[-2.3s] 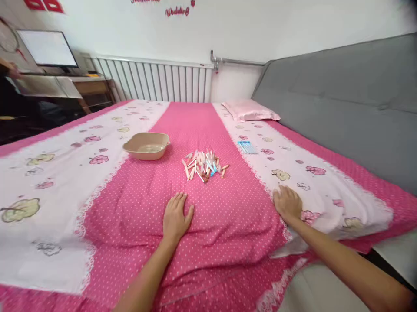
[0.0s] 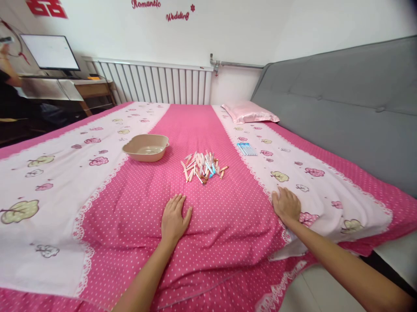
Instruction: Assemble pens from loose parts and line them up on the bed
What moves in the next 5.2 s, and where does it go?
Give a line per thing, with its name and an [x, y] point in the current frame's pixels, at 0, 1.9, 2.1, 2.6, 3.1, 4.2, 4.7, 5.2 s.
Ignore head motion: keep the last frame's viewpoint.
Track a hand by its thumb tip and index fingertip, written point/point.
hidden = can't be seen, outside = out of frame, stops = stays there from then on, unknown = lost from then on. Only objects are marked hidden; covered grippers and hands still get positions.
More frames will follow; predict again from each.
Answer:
right hand: [275, 192]/[279, 187] [276, 195]/[281, 189] [276, 194]/[281, 189] [276, 194]/[281, 189] [276, 193]/[280, 188] [215, 157]/[213, 155] [207, 169]/[209, 169] [193, 162]/[192, 161]

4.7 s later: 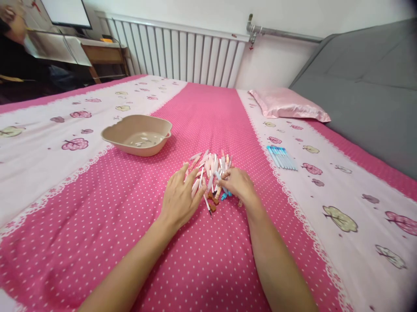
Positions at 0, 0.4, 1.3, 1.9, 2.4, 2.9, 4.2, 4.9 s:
pale translucent pen front barrel: hidden [200, 173] [180, 182] [177, 182] [181, 185] [189, 190] [190, 190] [186, 187]
thin white pen refill: hidden hidden hidden hidden [209, 162] [216, 159] [203, 164] [187, 177]
left hand: [204, 187]/[198, 171] [183, 187]/[189, 190] [180, 184]/[182, 184] [176, 184]/[180, 186] [183, 186]/[186, 192] [192, 192]/[196, 192] [192, 194]/[196, 194] [187, 191]/[192, 192]
right hand: [219, 181]/[222, 182] [199, 174]/[198, 170] [203, 177]/[192, 176] [207, 179]/[200, 182] [207, 165]/[205, 159] [216, 162]/[233, 141] [203, 168]/[213, 147] [193, 175]/[186, 167]

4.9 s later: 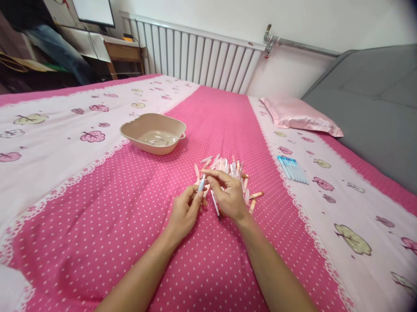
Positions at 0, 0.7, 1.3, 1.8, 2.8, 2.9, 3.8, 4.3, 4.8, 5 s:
blue pen rear barrel: hidden hidden hidden [235, 194] [235, 189] [235, 181] [226, 170] [233, 166] [233, 164] [241, 161]
right hand: [211, 178]/[204, 169] [242, 206]/[233, 202] [226, 189]/[223, 186] [230, 184]/[226, 179] [237, 194]/[238, 192] [236, 189]/[236, 187] [222, 172]/[221, 169] [230, 167]/[232, 154] [231, 167]/[230, 158] [236, 163]/[234, 157]

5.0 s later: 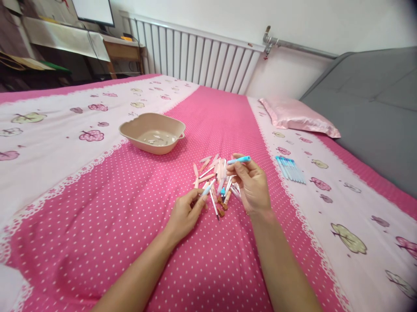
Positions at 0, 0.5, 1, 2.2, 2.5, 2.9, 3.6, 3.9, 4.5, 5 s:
pale translucent pen front barrel: [205, 192] [206, 192] [205, 192] [204, 191] [204, 191] [204, 191] [205, 191] [206, 193] [203, 206] [206, 209]
blue pen rear barrel: [239, 160] [228, 166] [218, 171] [212, 175] [211, 176] [211, 175] [211, 175] [210, 176] [205, 175] [206, 177]
left hand: [207, 196]/[209, 200] [207, 196]/[209, 199] [206, 197]/[209, 196] [205, 195]/[209, 197] [205, 195]/[208, 198] [204, 195]/[208, 201] [204, 196]/[208, 202] [207, 197]/[208, 205] [207, 195]/[210, 203] [210, 197]/[209, 211]
right hand: [235, 163]/[232, 157] [226, 166]/[223, 162] [216, 172]/[213, 167] [211, 177]/[206, 170] [209, 181]/[205, 171] [207, 184]/[204, 172] [205, 186]/[205, 174] [203, 187]/[205, 177] [209, 176]/[203, 169] [206, 186]/[203, 173]

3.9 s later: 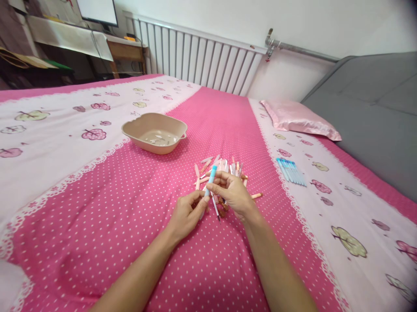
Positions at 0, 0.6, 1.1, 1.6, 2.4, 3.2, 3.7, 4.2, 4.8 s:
pale translucent pen front barrel: [207, 193] [204, 206] [207, 209] [208, 212] [208, 210] [208, 214] [205, 214] [203, 215] [207, 220]
left hand: [209, 197]/[209, 205] [208, 195]/[211, 203] [211, 198]/[210, 211] [213, 200]/[212, 211] [211, 198]/[210, 210] [213, 201]/[219, 209] [213, 202]/[209, 211] [215, 205]/[203, 210] [213, 205]/[216, 211]
right hand: [205, 187]/[207, 177] [211, 176]/[205, 169] [208, 187]/[205, 174] [205, 192]/[205, 177] [208, 189]/[205, 176] [208, 194]/[199, 180] [207, 194]/[199, 181] [204, 196]/[198, 182] [210, 186]/[203, 176]

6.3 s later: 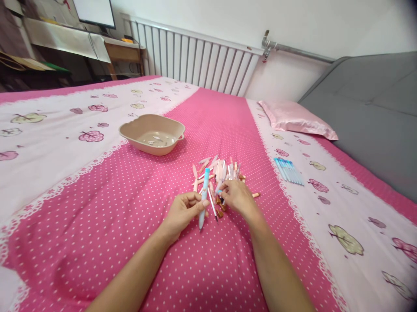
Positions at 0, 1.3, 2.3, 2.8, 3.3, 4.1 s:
pale translucent pen front barrel: [203, 214] [205, 219] [206, 221] [203, 210] [194, 198] [190, 196]
blue pen rear barrel: [206, 181] [215, 186] [217, 189] [209, 179] [191, 170] [181, 174]
small blue pen end cap: [220, 192] [226, 170] [220, 177] [212, 168] [190, 158] [177, 163]
left hand: [212, 203]/[207, 207] [218, 213]/[211, 215] [218, 214]/[211, 219] [215, 208]/[208, 207] [201, 193]/[197, 193] [168, 175]/[172, 165]
right hand: [222, 193]/[219, 192] [230, 164]/[223, 170] [223, 173]/[214, 174] [224, 171]/[216, 170] [198, 207]/[199, 196] [193, 211]/[194, 207]

